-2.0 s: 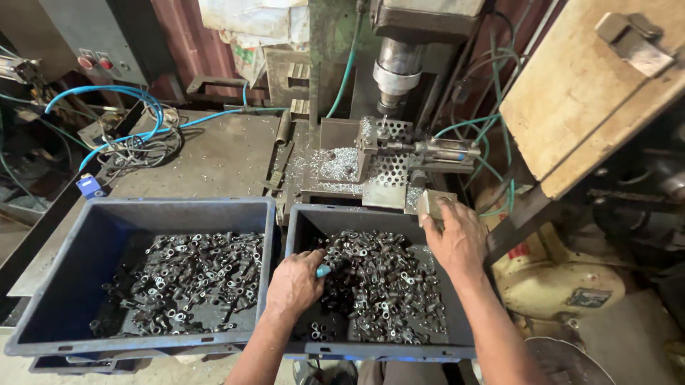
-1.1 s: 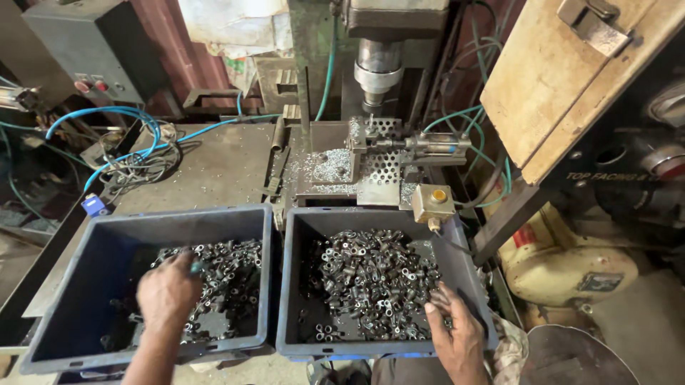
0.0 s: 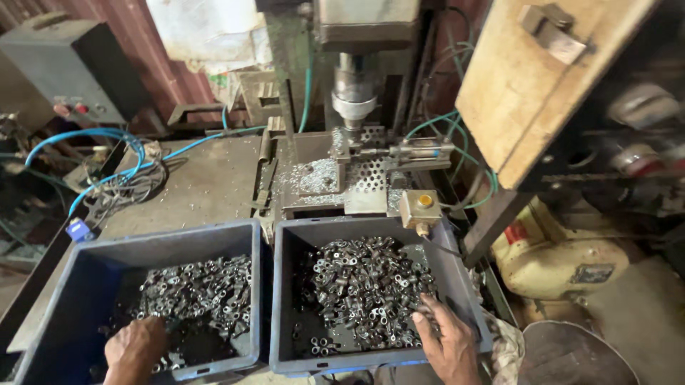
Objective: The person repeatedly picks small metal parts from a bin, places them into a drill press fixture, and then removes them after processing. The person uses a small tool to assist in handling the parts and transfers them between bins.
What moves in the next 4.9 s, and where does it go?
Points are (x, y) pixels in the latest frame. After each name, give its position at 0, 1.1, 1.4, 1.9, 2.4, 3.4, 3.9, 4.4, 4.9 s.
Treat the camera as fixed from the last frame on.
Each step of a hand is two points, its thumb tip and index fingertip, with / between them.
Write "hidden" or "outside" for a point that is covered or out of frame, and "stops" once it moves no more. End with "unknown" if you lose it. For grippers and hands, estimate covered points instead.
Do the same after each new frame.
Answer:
teal-handled screwdriver: hidden (363, 310) (367, 317) (315, 307) (316, 306) (351, 168) (311, 202) (311, 283) (312, 282)
small metal rocker arm: hidden (375, 319) (381, 323) (468, 284) (466, 279) (451, 284) (448, 284) (379, 205) (370, 163)
left hand: (156, 333)/(156, 337) (362, 365)/(369, 319) (365, 361)/(372, 326) (320, 339)/(321, 315) (315, 352)/(317, 309) (332, 176)/(334, 167) (324, 213)/(319, 208) (308, 289)/(308, 269) (309, 288)/(310, 268)
right hand: (419, 315)/(425, 294) (374, 327)/(373, 313) (379, 330)/(380, 320) (467, 291)/(468, 276) (466, 290)/(469, 282) (448, 299)/(449, 288) (446, 297)/(448, 287) (389, 212)/(385, 205) (375, 165)/(377, 166)

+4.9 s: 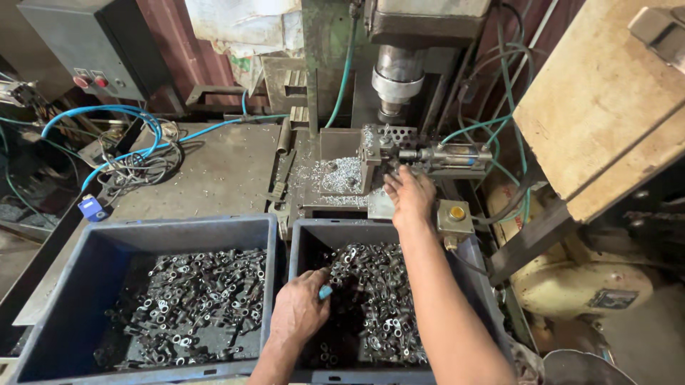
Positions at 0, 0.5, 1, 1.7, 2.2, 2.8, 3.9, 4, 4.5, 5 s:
teal-handled screwdriver: (327, 288) (328, 286) (329, 285) (242, 256) (189, 265) (172, 272) (319, 290) (345, 291) (339, 303) (328, 301)
small metal rocker arm: (398, 167) (390, 155) stops
small metal rocker arm: hidden hidden hidden hidden hidden hidden (361, 320) (374, 321) (372, 328) (396, 332)
left hand: (324, 294)/(326, 272) (326, 294)/(326, 271) (327, 295)/(328, 273) (248, 270)/(245, 258) (196, 296)/(200, 292) (186, 294)/(181, 301) (346, 328)/(348, 324) (369, 329)/(369, 327) (361, 333)/(362, 332) (354, 320)/(353, 319)
right hand: (402, 168)/(404, 169) (395, 155)/(395, 157) (446, 223)/(459, 210) (404, 337)/(409, 317) (404, 338)/(409, 321) (403, 338)/(409, 321) (397, 345)/(405, 313) (398, 349)/(403, 312) (386, 351)/(388, 329) (393, 340)/(397, 325)

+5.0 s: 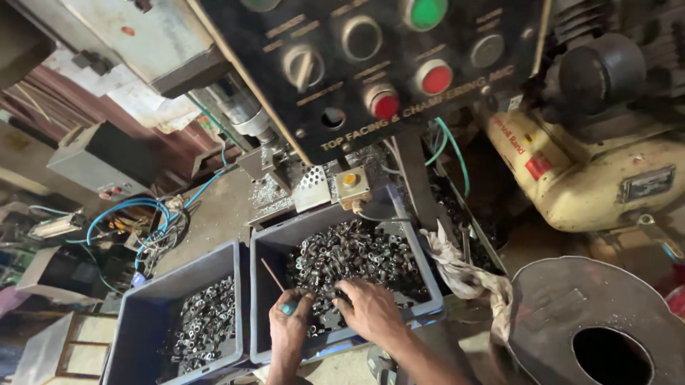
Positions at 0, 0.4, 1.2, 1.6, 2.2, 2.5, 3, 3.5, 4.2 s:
teal-handled screwdriver: (280, 288) (285, 288) (306, 285) (306, 297) (280, 165) (287, 211) (295, 305) (297, 300) (299, 293)
small metal rocker arm: (338, 294) (341, 293) (341, 286) (370, 269) (380, 265) (381, 265) (305, 204) (302, 155) (296, 151)
left hand: (309, 296)/(311, 296) (313, 298)/(311, 294) (320, 307)/(300, 269) (315, 299)/(315, 282) (264, 171)/(268, 176) (291, 219)/(291, 212) (295, 321)/(292, 298) (295, 311)/(293, 295) (297, 310)/(294, 293)
right hand: (335, 301)/(340, 289) (338, 300)/(341, 286) (364, 290)/(363, 276) (397, 275)/(396, 259) (406, 276)/(411, 267) (406, 277)/(410, 267) (337, 203)/(334, 198) (319, 149)/(323, 148) (314, 146)/(319, 143)

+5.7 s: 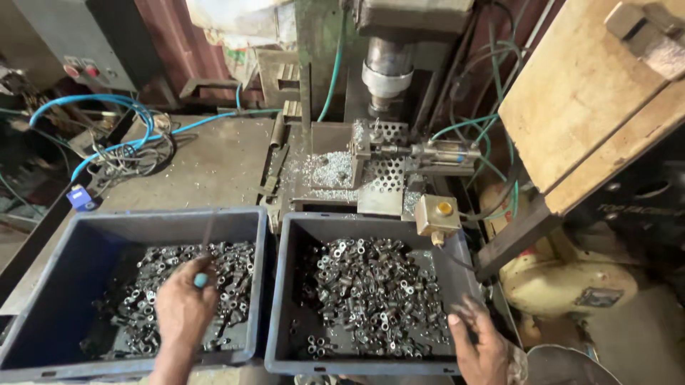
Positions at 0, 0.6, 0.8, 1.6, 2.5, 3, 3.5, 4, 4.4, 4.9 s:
teal-handled screwdriver: (203, 260) (187, 260) (188, 258) (258, 297) (294, 291) (288, 294) (305, 285) (312, 262) (366, 160) (328, 173)
small metal rocker arm: hidden hidden hidden (279, 291) (483, 293) (476, 299) (478, 293) (464, 298) (450, 300) (452, 299)
left hand: (211, 273)/(209, 258) (194, 286)/(195, 285) (193, 282)/(193, 282) (275, 299)/(270, 291) (320, 323)/(316, 305) (317, 324)/(314, 307) (309, 322)/(306, 276) (313, 271)/(309, 258) (346, 165)/(347, 163) (339, 189)/(340, 182)
right hand: (456, 322)/(468, 301) (456, 321)/(466, 301) (456, 320)/(459, 306) (399, 324)/(394, 311) (472, 300)/(475, 292) (464, 306)/(477, 294) (470, 304)/(479, 290) (464, 310)/(468, 301) (454, 312)/(457, 303) (457, 310)/(458, 302)

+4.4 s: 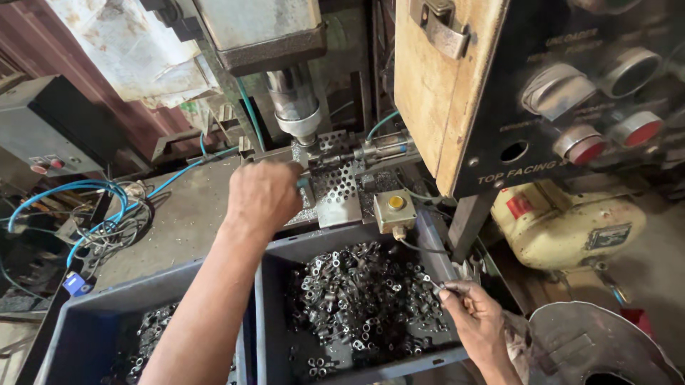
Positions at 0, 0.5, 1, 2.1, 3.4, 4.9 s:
teal-handled screwdriver: (306, 178) (277, 199) (299, 342) (302, 337) (186, 325) (161, 326)
small metal rocker arm: (437, 286) (438, 285) (358, 227) (335, 158) (323, 161) (323, 161)
left hand: (287, 188)/(289, 186) (291, 211)/(292, 203) (302, 338)/(302, 325) (304, 334)/(303, 321) (191, 342)/(191, 325) (187, 339)/(179, 340)
right hand: (444, 296)/(445, 287) (447, 293)/(447, 284) (377, 228)/(374, 223) (343, 156)/(346, 157) (418, 316)/(422, 299) (412, 322)/(417, 305)

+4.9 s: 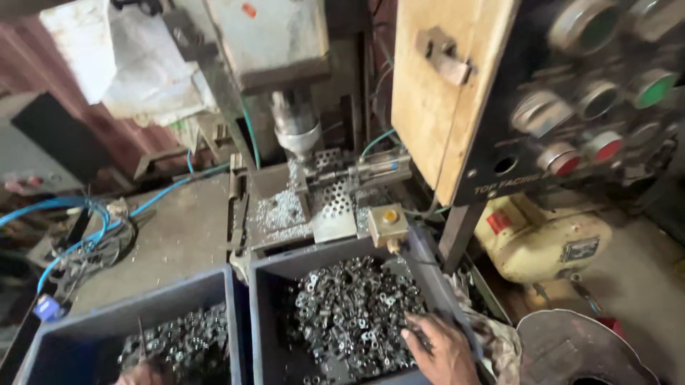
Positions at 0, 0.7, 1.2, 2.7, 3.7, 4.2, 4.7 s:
teal-handled screwdriver: (143, 352) (342, 328) (285, 334) (298, 195) (284, 331) (295, 344) (294, 346)
small metal rocker arm: (320, 178) (320, 178) (320, 178) (320, 178) (330, 238) hidden hidden
small metal rocker arm: hidden (351, 353) (415, 303) (430, 299) (421, 286) (331, 191) (325, 179)
left hand: (172, 365)/(163, 366) (344, 366)/(340, 343) (322, 361)/(296, 334) (281, 205)/(279, 201) (285, 333)/(280, 324) (296, 343)/(293, 328) (297, 341)/(293, 327)
right hand: (408, 334)/(412, 317) (355, 345)/(344, 344) (413, 313)/(409, 305) (440, 310)/(439, 299) (429, 289)/(428, 281) (334, 190)/(335, 188) (326, 182)/(326, 181)

